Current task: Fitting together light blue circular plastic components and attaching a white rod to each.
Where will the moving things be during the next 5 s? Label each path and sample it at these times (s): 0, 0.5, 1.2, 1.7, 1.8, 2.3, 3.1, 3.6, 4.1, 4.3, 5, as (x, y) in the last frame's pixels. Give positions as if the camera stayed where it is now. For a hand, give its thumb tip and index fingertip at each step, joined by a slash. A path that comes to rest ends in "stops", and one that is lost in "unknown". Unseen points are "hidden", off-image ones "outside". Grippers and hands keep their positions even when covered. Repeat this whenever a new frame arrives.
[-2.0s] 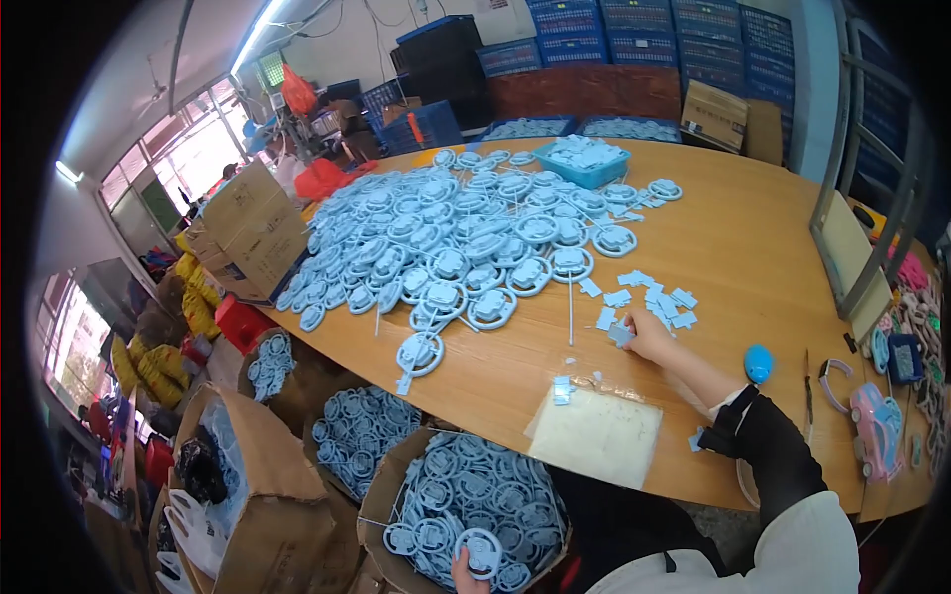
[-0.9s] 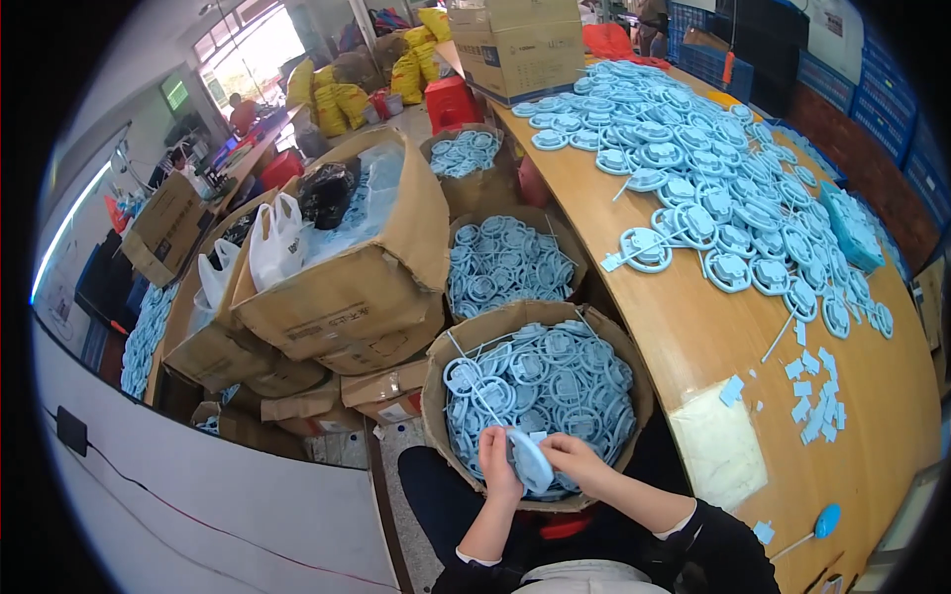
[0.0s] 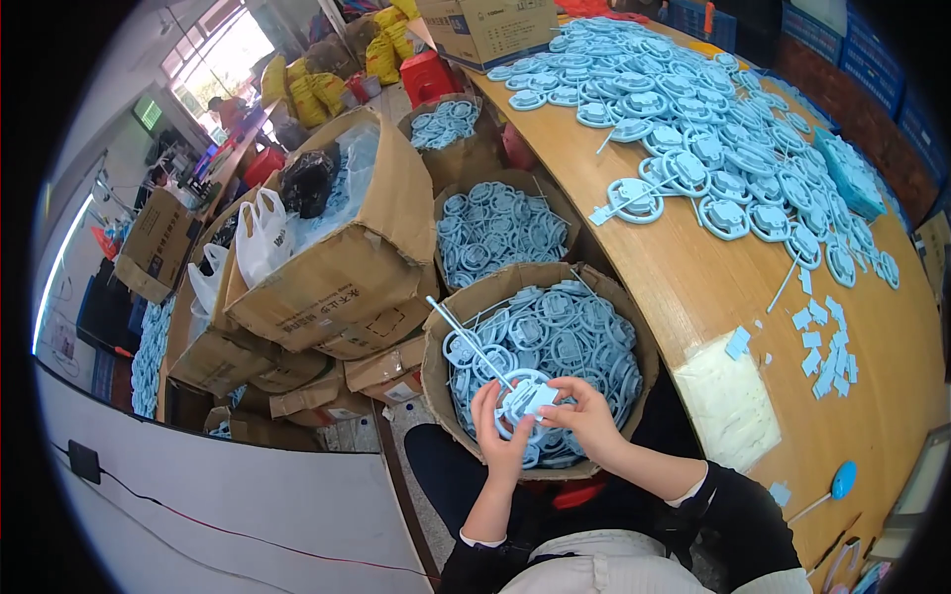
light blue plastic wheel with rod: (528, 407) (528, 401) (524, 409) (525, 408) (532, 403) (618, 295) hidden hidden hidden hidden hidden
small light blue rectangular cover: (541, 399) (537, 397) (523, 404) (524, 405) (532, 403) (617, 292) hidden hidden hidden hidden hidden
small light blue rectangular cover: hidden hidden hidden hidden hidden hidden hidden (807, 398) (801, 397) (794, 400) (704, 340)
left hand: (529, 413)/(501, 387) (545, 418)/(521, 393) (519, 424)/(507, 402) (525, 420)/(507, 389) (529, 421)/(503, 383) (495, 412)/(500, 398) (507, 399)/(507, 397) (553, 369)/(548, 366) (548, 383)/(539, 378) (541, 389)/(531, 382) (508, 377)/(507, 377)
right hand: (546, 412)/(548, 387) (542, 413)/(547, 384) (538, 405)/(538, 380) (531, 409)/(545, 380) (535, 405)/(546, 382) (638, 280)/(622, 269) (777, 425)/(817, 389) (807, 425)/(812, 422) (804, 416)/(811, 411) (789, 421)/(800, 418) (723, 341)/(724, 342)

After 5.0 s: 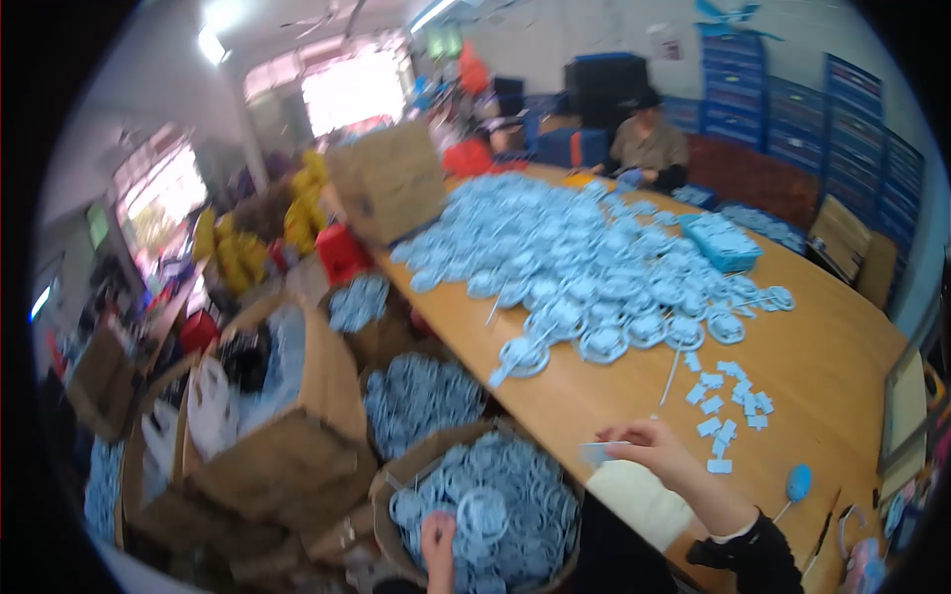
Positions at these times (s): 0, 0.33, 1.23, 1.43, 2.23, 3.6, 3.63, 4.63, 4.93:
light blue plastic wheel with rod: (481, 515) (486, 531) (479, 530) (478, 534) (483, 539) (478, 538) (478, 536) hidden hidden
small light blue rectangular cover: (596, 453) (484, 524) (493, 531) (494, 532) (489, 539) (478, 538) (478, 536) hidden hidden
left hand: (452, 523)/(451, 524) (446, 537)/(450, 539) (497, 553)/(462, 524) (498, 551)/(456, 523) (502, 555)/(471, 530) (495, 550)/(463, 527) (495, 550)/(462, 527) (487, 554)/(464, 527) (490, 557)/(470, 530)
right hand: (611, 449)/(614, 448) (495, 525)/(496, 523) (496, 515)/(496, 509) (497, 531)/(493, 518) (497, 534)/(500, 527) (497, 530)/(495, 517) (495, 530)/(493, 514) (485, 536)/(489, 514) (486, 546)/(487, 518)

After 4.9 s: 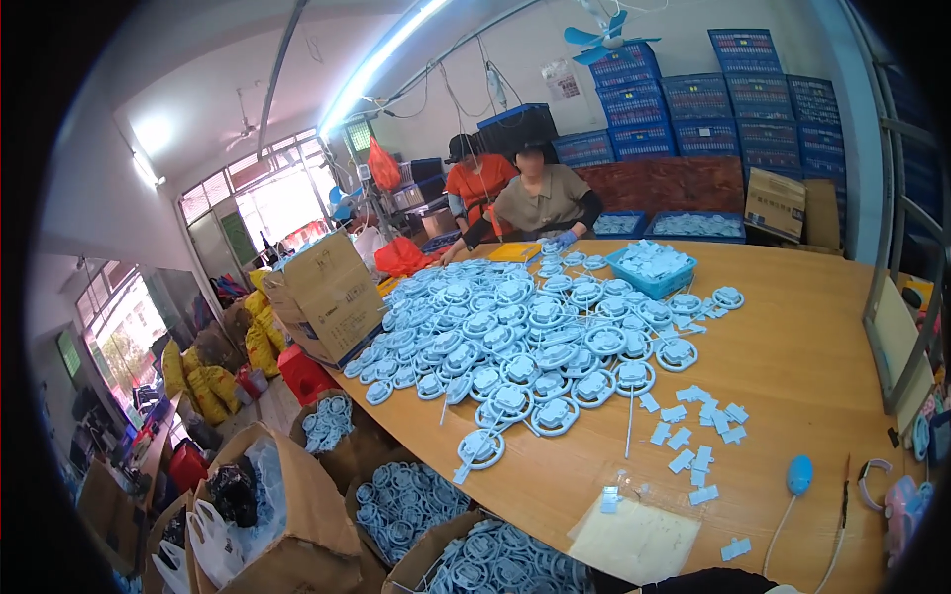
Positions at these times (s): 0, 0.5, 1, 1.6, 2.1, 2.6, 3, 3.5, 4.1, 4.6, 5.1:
light blue plastic wheel with rod: hidden hidden hidden outside (526, 571) hidden hidden hidden hidden hidden hidden
small light blue rectangular cover: (736, 548) (736, 548) (736, 548) (736, 548) (736, 548) (736, 548) (736, 548) (734, 541) (731, 534) (688, 533) outside
left hand: outside outside outside outside outside outside (509, 558)/(502, 550) (536, 549)/(535, 546) outside outside outside
right hand: outside outside outside outside (512, 569)/(520, 548) (590, 416)/(601, 383) (710, 540)/(731, 494) (710, 540)/(728, 511) (738, 544)/(736, 523) (686, 547)/(694, 536) outside

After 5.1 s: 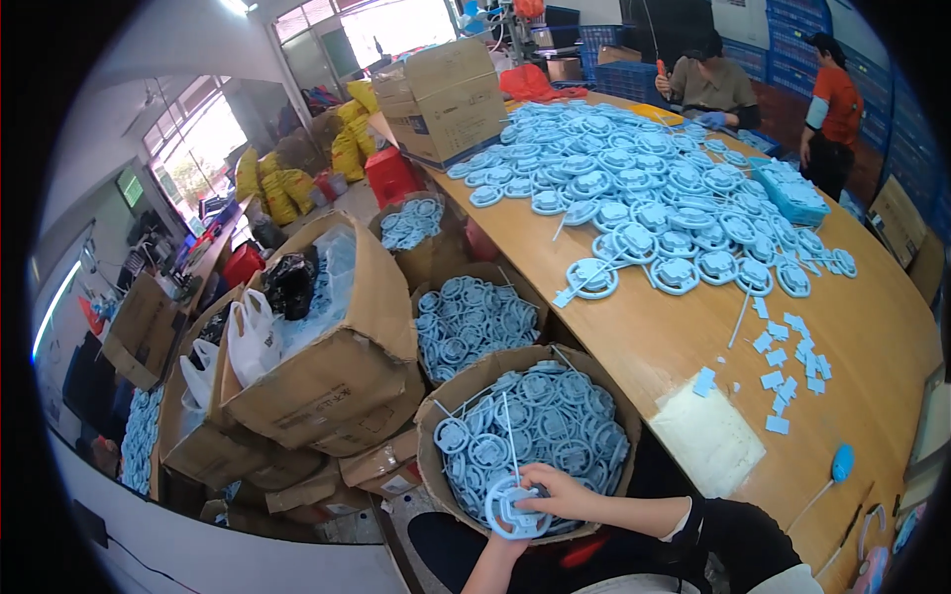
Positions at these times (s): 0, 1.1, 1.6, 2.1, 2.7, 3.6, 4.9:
light blue plastic wheel with rod: (519, 508) hidden hidden hidden (511, 484) (517, 478) (515, 477)
left hand: (510, 486)/(527, 481) (508, 479)/(504, 466) unknown
right hand: (523, 506)/(527, 492) (520, 480)/(521, 472) (516, 487)/(509, 477) (525, 490)/(516, 483) (536, 484)/(526, 472) (546, 479)/(536, 473) (542, 476)/(536, 471)

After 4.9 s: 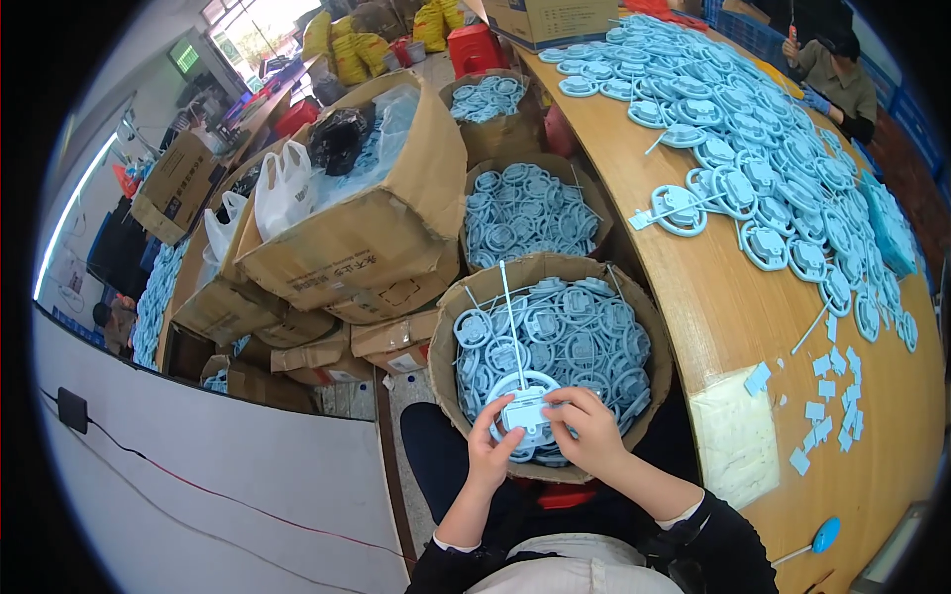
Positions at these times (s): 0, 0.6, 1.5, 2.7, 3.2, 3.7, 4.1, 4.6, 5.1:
light blue plastic wheel with rod: hidden hidden hidden hidden (563, 443) (579, 440) (548, 377) (549, 384) (515, 406)
small light blue rectangular cover: hidden hidden hidden hidden (842, 341) (832, 299) (798, 282) (567, 403) (516, 429)
left hand: (522, 429)/(510, 397) (513, 426)/(502, 398) (522, 418)/(514, 390) (553, 422)/(547, 407) (553, 445)/(541, 418) (576, 448)/(572, 425) (551, 388)/(544, 371) (553, 409)/(524, 372) (523, 446)/(487, 410)
right hand: (556, 419)/(552, 412) (545, 422)/(552, 388) (539, 419)/(546, 403) (818, 349)/(829, 348) (857, 335)/(851, 344) (848, 296)/(841, 297) (816, 281)/(813, 269) (600, 416)/(597, 407) (551, 447)/(541, 446)

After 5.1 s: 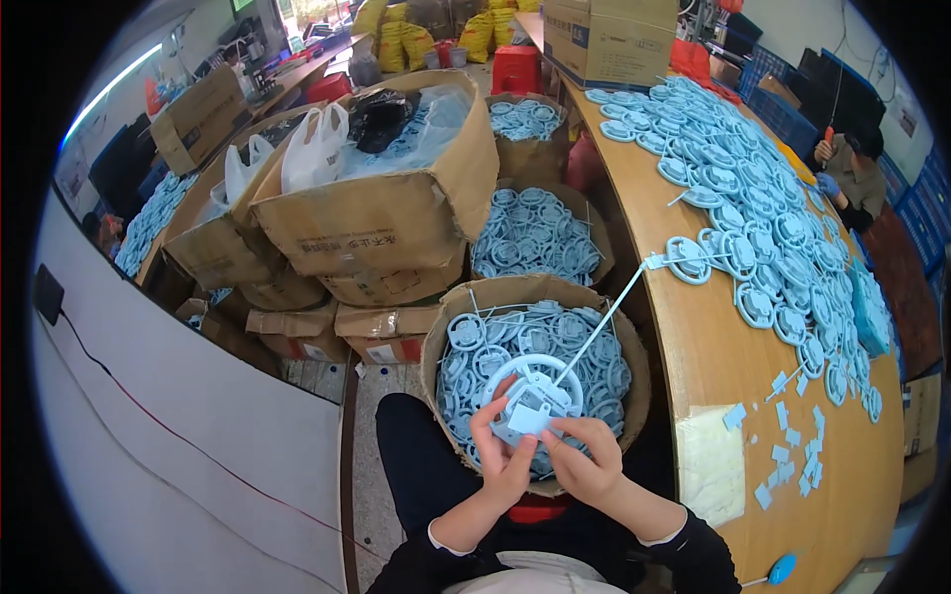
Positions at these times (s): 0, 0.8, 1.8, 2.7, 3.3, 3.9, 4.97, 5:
small light blue rectangular cover: (529, 420) (560, 400) (535, 404) stops
left hand: (533, 437)/(503, 398) (536, 427)/(507, 391) (540, 426)/(513, 397) (533, 426)/(505, 400) (529, 425)/(503, 398) (530, 424)/(508, 400) (524, 418)/(507, 396) (523, 418)/(507, 396)
right hand: (557, 443)/(552, 438) (553, 422)/(569, 419) (556, 412)/(556, 405) (550, 419)/(556, 406) (551, 423)/(563, 409) (549, 417)/(555, 402) (542, 423)/(566, 384) (543, 422)/(569, 382)

